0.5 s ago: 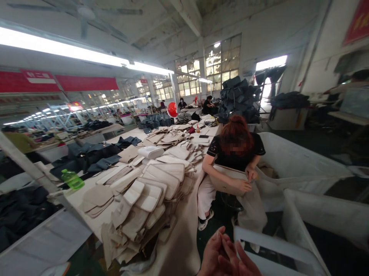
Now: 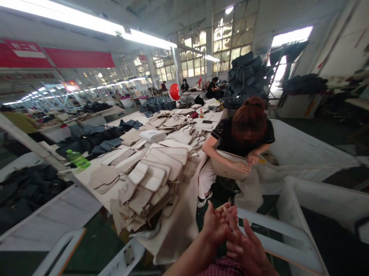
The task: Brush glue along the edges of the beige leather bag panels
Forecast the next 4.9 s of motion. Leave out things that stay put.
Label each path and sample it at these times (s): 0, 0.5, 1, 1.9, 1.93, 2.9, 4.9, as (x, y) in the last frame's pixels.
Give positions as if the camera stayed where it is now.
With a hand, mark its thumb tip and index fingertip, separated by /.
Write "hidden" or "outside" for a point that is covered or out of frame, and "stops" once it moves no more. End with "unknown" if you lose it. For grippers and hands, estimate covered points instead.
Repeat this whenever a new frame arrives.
left hand: (210, 200)/(228, 204) (219, 203)/(224, 208) (231, 208)/(229, 207) (224, 205)/(226, 219) (222, 203)/(227, 217) (225, 219)/(222, 222) (214, 209)/(210, 215)
right hand: (243, 219)/(229, 212) (220, 237)/(225, 214) (234, 240)/(229, 215) (235, 248)/(224, 221) (235, 248)/(224, 221) (236, 248)/(226, 222) (227, 238)/(221, 208)

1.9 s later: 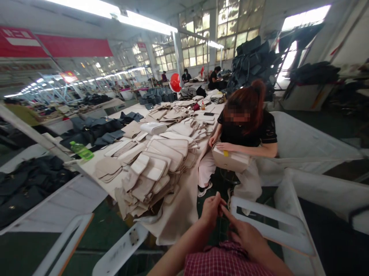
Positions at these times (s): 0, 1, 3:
left hand: (220, 192)/(224, 205) (223, 206)/(220, 209) (212, 198)/(208, 203)
right hand: (231, 232)/(222, 208) (232, 232)/(224, 209) (224, 223)/(219, 196)

